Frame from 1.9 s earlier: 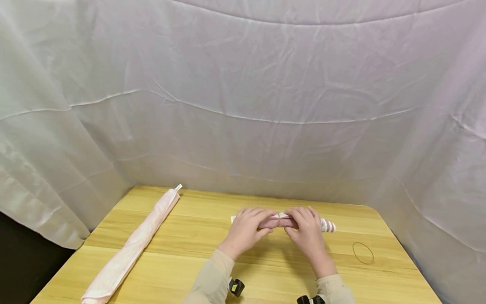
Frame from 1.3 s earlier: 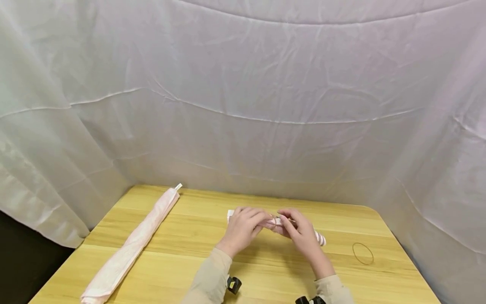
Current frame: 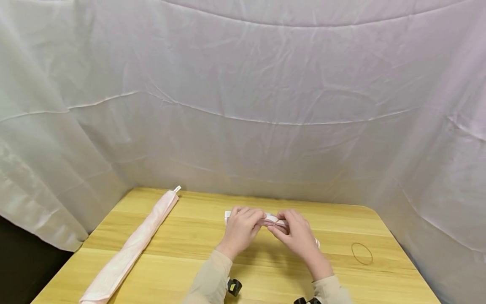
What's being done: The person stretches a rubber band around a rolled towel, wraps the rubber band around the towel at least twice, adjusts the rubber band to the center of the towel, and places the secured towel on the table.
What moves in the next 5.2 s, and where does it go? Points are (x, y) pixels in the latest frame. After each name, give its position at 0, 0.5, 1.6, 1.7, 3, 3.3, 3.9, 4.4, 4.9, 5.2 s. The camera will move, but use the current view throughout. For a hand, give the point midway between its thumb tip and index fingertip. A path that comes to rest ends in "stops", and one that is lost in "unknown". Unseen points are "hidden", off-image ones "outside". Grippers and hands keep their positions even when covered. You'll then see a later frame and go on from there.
left hand: (266, 220) (266, 218) (273, 223) (271, 222) (270, 222) (274, 225) (273, 222) (268, 223) stops
right hand: (275, 223) (275, 223) (288, 218) (286, 218) (283, 229) (287, 228) (286, 223) (275, 224) (275, 232) (277, 234)

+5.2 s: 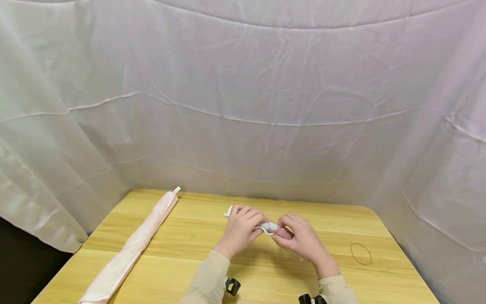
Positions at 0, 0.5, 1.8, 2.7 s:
dark pink rolled towel with white stripes: (270, 227) (272, 225) (270, 219) (261, 209)
thin brown rubber band: (278, 230) (276, 228) (277, 220) (268, 210)
left hand: (268, 224) (267, 222) (254, 217) (240, 207)
right hand: (276, 234) (274, 227) (292, 222) (287, 212)

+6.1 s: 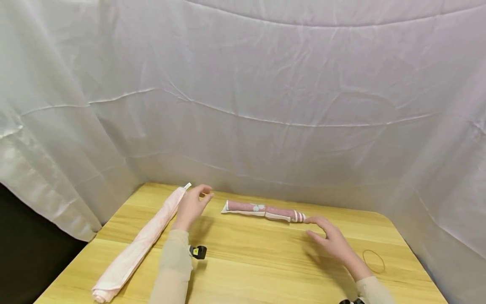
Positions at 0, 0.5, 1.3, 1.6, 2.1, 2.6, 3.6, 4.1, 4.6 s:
light pink rolled towel: (144, 240) (144, 240) (144, 240) (143, 239) (143, 240) (143, 240) (149, 235) (156, 228) (164, 223)
left hand: (214, 191) (186, 191) (172, 200) (170, 202) (175, 207) (174, 209) (183, 196) (192, 189) (202, 185)
right hand: (307, 226) (330, 232) (370, 235) (379, 238) (381, 245) (379, 250) (375, 256) (376, 259) (380, 252)

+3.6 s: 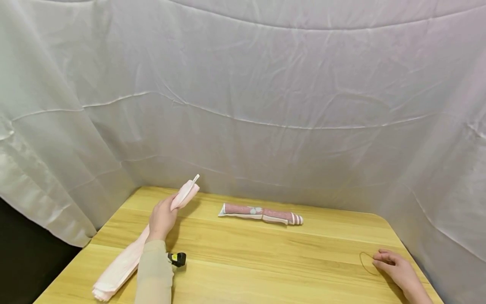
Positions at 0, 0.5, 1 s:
light pink rolled towel: (144, 240) (151, 232) (158, 228)
left hand: (179, 199) (188, 192) (198, 189)

